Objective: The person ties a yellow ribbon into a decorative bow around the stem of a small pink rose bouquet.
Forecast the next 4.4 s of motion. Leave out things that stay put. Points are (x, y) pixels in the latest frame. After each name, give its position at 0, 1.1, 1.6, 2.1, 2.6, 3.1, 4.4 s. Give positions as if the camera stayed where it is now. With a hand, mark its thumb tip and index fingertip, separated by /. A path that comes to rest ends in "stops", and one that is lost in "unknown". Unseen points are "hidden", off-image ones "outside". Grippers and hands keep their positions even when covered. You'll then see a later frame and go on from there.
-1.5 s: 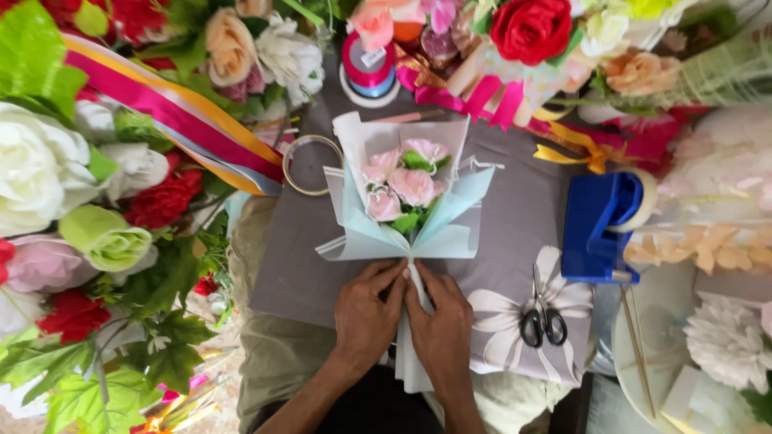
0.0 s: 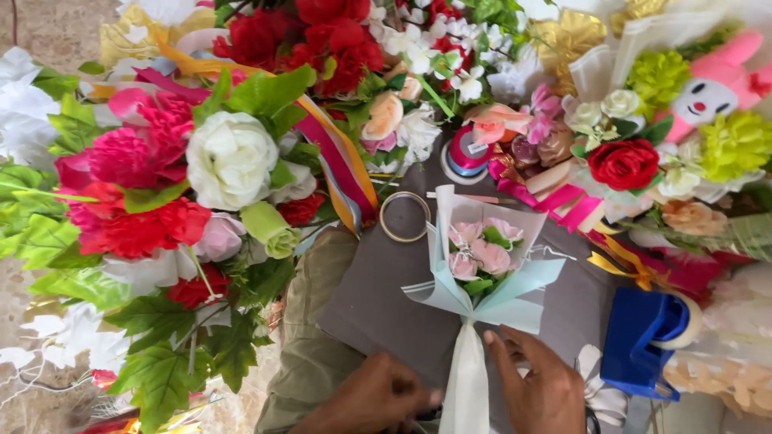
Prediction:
yellow satin ribbon: (328, 125) (321, 115) (319, 115) (333, 130) (335, 118) (341, 118) outside
left hand: (441, 396)/(413, 420) (351, 388)/(352, 406) (351, 387)/(354, 403) (354, 386)/(357, 406) (353, 387)/(356, 409) (352, 388)/(354, 409) outside
right hand: (489, 342)/(504, 331) (343, 142)/(347, 143) (341, 141)/(345, 146) (341, 147)/(346, 147) (345, 127)/(344, 148) (349, 119)/(352, 143) outside

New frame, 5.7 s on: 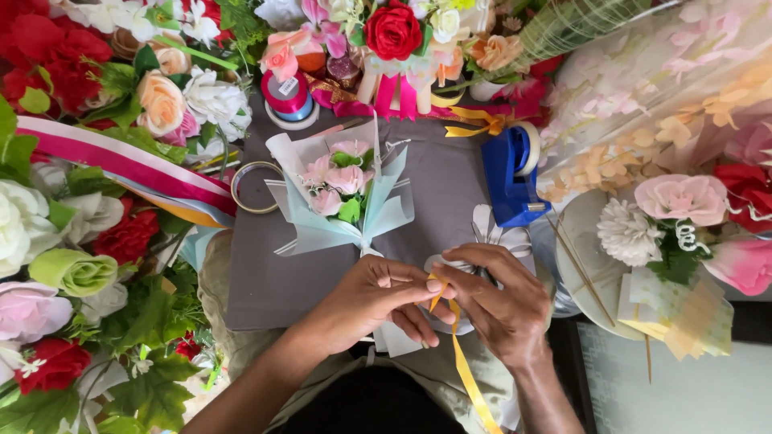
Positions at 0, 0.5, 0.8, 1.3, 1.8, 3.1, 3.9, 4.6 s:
yellow satin ribbon: (461, 359) (441, 330) (436, 322) (451, 323) (440, 330) (430, 318) (422, 297) (429, 307)
left hand: (442, 285)/(458, 296) (433, 268)/(456, 286) (426, 251)/(454, 258) (386, 222)/(393, 270) (383, 230)/(417, 267) (412, 247)/(427, 250) (429, 203)/(441, 203) (440, 206)/(448, 204)
right hand: (448, 283)/(439, 268) (435, 247)/(428, 234) (430, 249)/(424, 227) (442, 251)/(429, 250) (424, 260)/(439, 271) (413, 238)/(402, 223) (432, 252)/(435, 238) (432, 228)/(424, 231)

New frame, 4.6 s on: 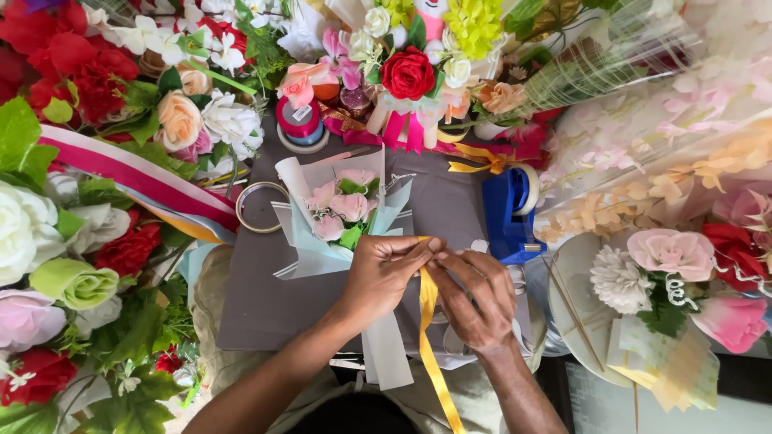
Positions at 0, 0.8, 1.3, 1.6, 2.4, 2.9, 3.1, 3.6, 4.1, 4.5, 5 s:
yellow satin ribbon: (426, 344) (428, 341) (474, 253) (463, 260) (453, 298) (440, 284) (438, 284) (433, 285) (442, 303) (531, 282) (468, 254)
left hand: (443, 243)/(450, 242) (423, 252)/(425, 289) (431, 276)/(425, 308) (419, 280)/(437, 302) (441, 262)/(467, 276) (461, 247)/(468, 225) (458, 256)/(461, 216) (451, 259)/(446, 214) (446, 256)/(443, 213) (454, 291)/(457, 253) (459, 338)/(454, 296)
right hand: (434, 266)/(426, 268) (438, 257)/(436, 255) (461, 223)/(447, 234) (496, 257)/(523, 222) (434, 284)/(434, 273) (430, 314)/(422, 314) (432, 327)/(421, 329) (430, 332)/(428, 343) (452, 376)/(453, 388) (569, 295)/(546, 307) (494, 182)/(481, 190)

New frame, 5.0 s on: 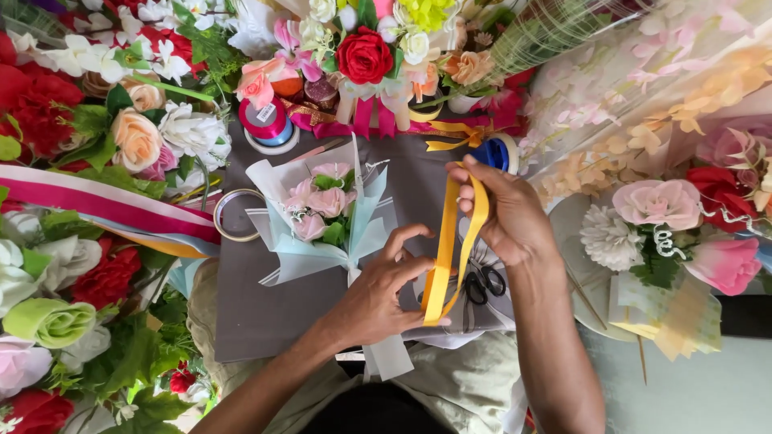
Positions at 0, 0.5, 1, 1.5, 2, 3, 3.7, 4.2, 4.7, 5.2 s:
yellow satin ribbon: (448, 235) (435, 265) (422, 278) (418, 241) (414, 236) (416, 254) (433, 254) (420, 258) (432, 253) (425, 244)
left hand: (448, 321)/(439, 279) (452, 326)/(449, 276) (445, 312)/(445, 251) (437, 262)/(435, 210) (432, 234)/(424, 184) (431, 249)/(426, 206) (451, 290)/(441, 248) (438, 278)/(433, 231) (456, 276)/(431, 246) (444, 259)/(429, 232)
right hand: (465, 157)/(454, 167) (437, 178)/(425, 188) (448, 205)/(438, 188) (411, 268)/(402, 269) (416, 303)/(404, 301) (480, 321)/(461, 334) (443, 175)/(431, 187) (533, 269)/(521, 289) (416, 250)/(418, 224) (403, 248)/(402, 242)

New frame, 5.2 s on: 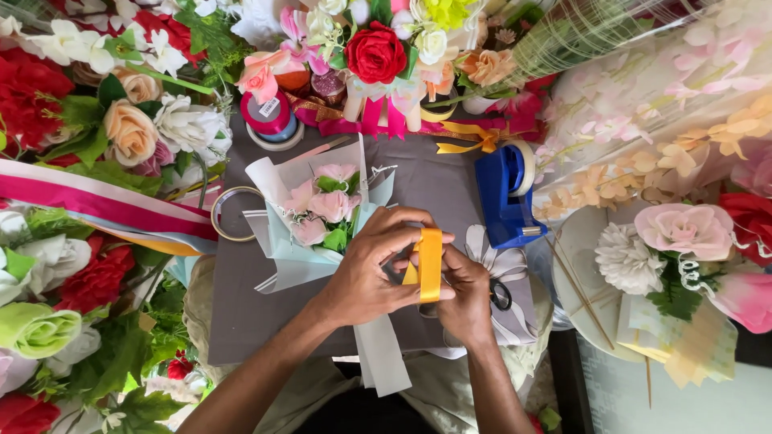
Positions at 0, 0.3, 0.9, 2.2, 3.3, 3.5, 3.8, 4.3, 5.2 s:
yellow satin ribbon: (429, 265) (421, 251) (415, 253) (441, 283) (437, 286) (417, 283) (438, 270) (438, 271) (439, 280)
left hand: (450, 287)/(435, 256) (441, 268)/(438, 224) (434, 251)/(429, 202) (461, 323)/(443, 286) (447, 288)/(449, 253) (436, 283)/(439, 277) (435, 302)/(431, 276) (431, 295)/(444, 277) (457, 299)/(456, 255)
right hand: (406, 266)/(405, 259) (413, 280)/(406, 276) (420, 340)/(412, 343) (447, 207)/(439, 226) (424, 324)/(436, 309) (406, 304)/(414, 297) (397, 334)/(414, 278) (401, 320)/(410, 272) (440, 297)/(413, 294)

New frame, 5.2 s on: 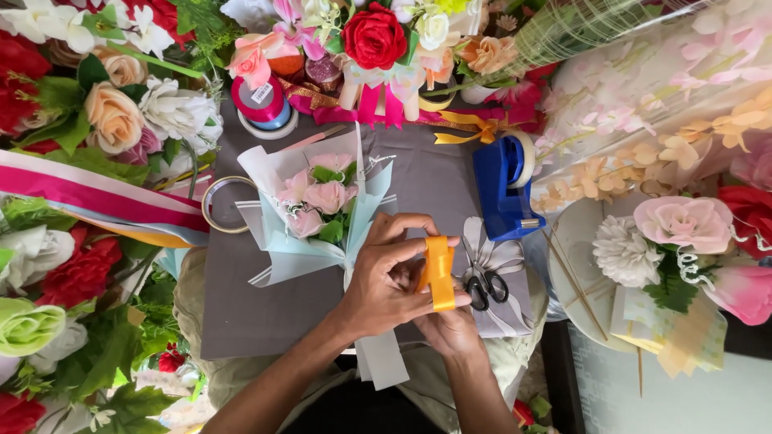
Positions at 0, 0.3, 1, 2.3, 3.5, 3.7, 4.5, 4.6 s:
yellow satin ribbon: (439, 272) (427, 268) (436, 285) (439, 291) (431, 282) (432, 281) (417, 260) (417, 260)
left hand: (458, 292)/(458, 247) (451, 293)/(441, 237) (449, 297)/(447, 269) (456, 309)/(430, 291) (451, 304)/(423, 282) (451, 306)/(428, 283) (429, 278)/(412, 260) (430, 277)/(413, 259)
right hand: (440, 290)/(412, 286) (449, 290)/(448, 295) (452, 278)/(464, 267) (441, 288)/(446, 296) (428, 274)/(439, 283) (433, 276)/(455, 270) (439, 269)/(427, 259) (440, 272)/(427, 258)

